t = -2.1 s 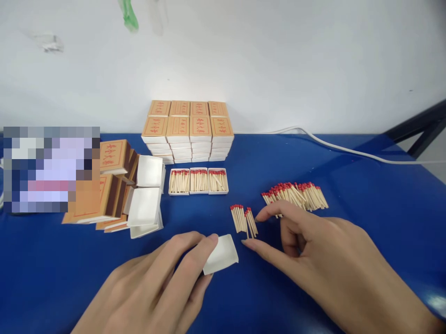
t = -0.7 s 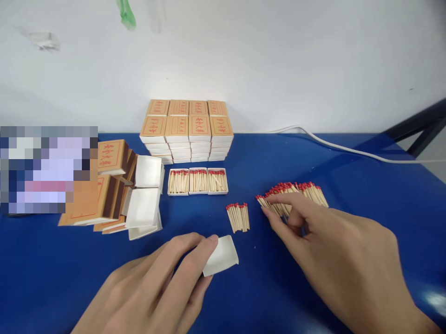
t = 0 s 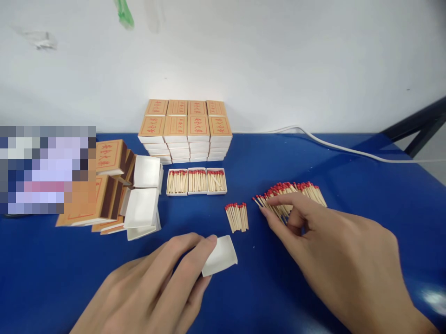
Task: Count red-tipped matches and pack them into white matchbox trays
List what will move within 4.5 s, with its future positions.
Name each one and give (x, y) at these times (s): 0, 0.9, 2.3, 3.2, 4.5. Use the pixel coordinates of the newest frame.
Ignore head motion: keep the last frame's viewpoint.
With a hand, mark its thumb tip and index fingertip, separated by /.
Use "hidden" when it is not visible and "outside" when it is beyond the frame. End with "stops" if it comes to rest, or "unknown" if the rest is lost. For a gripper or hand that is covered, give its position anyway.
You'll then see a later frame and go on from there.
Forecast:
small bunch of red-tipped matches: (261, 203) (258, 205) (256, 213) (249, 218) (248, 219)
right hand: (280, 206)/(280, 213) (271, 207)/(274, 212) (267, 214)/(274, 224) (260, 219)/(260, 224) (291, 206)/(288, 212)

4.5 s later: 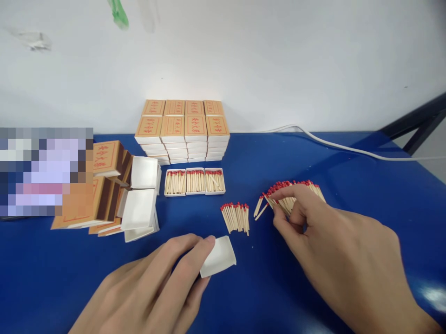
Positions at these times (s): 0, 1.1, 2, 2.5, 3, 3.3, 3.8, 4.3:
right hand: (289, 206)/(287, 211) (272, 206)/(275, 210) (264, 203)/(268, 206) (271, 206)/(271, 210) (254, 197)/(267, 205) (258, 196)/(267, 205) (265, 215)/(275, 212) (274, 227)/(285, 222)

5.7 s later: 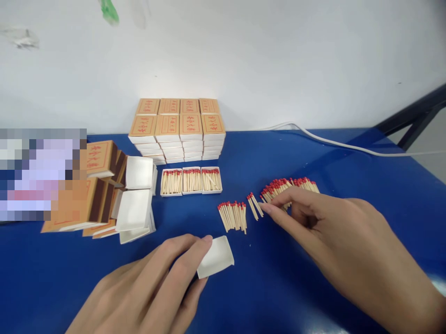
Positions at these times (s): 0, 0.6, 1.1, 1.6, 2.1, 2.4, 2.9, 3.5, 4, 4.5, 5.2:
small bunch of red-tipped matches: (255, 206) (253, 202) (253, 205) (251, 207) (249, 213) (243, 210) stops
small bunch of red-tipped matches: hidden hidden hidden hidden hidden hidden (266, 199) (261, 202) (262, 201) (263, 203) (258, 210)
left hand: (193, 278)/(206, 243) (192, 278)/(205, 244) (193, 276)/(206, 243) (192, 279)/(204, 244) (197, 276)/(209, 240) (220, 278)/(220, 231) (207, 279)/(215, 236) (191, 278)/(206, 245) (192, 278)/(206, 245) (192, 277)/(205, 245) (191, 281)/(206, 248)

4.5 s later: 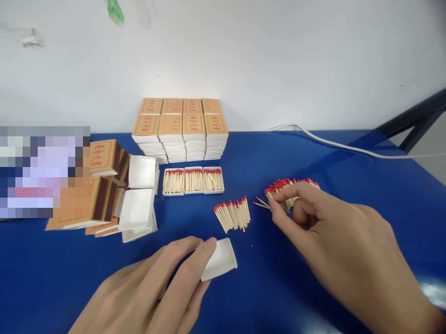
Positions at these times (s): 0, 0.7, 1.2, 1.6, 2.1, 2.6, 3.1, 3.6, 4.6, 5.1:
small bunch of red-tipped matches: (265, 203) (260, 210) (242, 213) (234, 213) (234, 213) (234, 213) (236, 211) (234, 213) hidden hidden
left hand: (194, 277)/(207, 244) (193, 281)/(208, 248) (195, 280)/(210, 246) (194, 283)/(211, 247) (194, 280)/(213, 245) (207, 283)/(219, 241) (214, 281)/(223, 238) (195, 282)/(214, 247) (193, 283)/(212, 247) (195, 278)/(211, 244)
right hand: (277, 199)/(283, 208) (256, 210)/(267, 224) (245, 217)/(249, 229) (238, 217)/(241, 228) (236, 215)/(240, 227) (236, 214)/(240, 225) (237, 212)/(242, 223) (238, 212)/(244, 224) (251, 206)/(262, 213) (266, 202)/(272, 211)

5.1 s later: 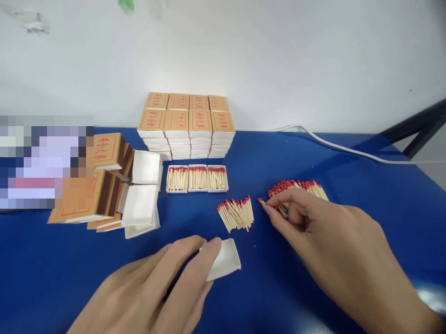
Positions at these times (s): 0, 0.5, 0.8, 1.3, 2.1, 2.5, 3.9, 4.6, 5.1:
small bunch of red-tipped matches: (266, 205) (245, 208) (242, 209) hidden hidden hidden hidden hidden hidden
right hand: (271, 202)/(276, 212) (246, 205)/(253, 219) (247, 203)/(252, 216) (280, 197)/(285, 206) (285, 206)/(281, 212) (290, 199)/(289, 206) (292, 208)/(297, 216) (298, 210)/(301, 220) (294, 205)/(292, 212)

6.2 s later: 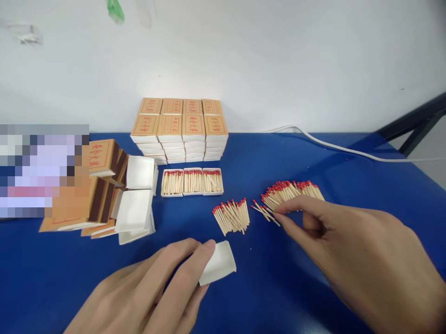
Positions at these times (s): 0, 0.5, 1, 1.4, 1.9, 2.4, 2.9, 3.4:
small bunch of red-tipped matches: (264, 212) (263, 211) (261, 213) (260, 209) (259, 205) (257, 202) (243, 206) (246, 207)
right hand: (286, 212)/(285, 217) (282, 211)/(281, 218) (280, 207)/(280, 217) (269, 207)/(272, 211) (271, 204)/(275, 213) (263, 209)/(270, 217) (246, 209)/(252, 224) (250, 210)/(259, 226)

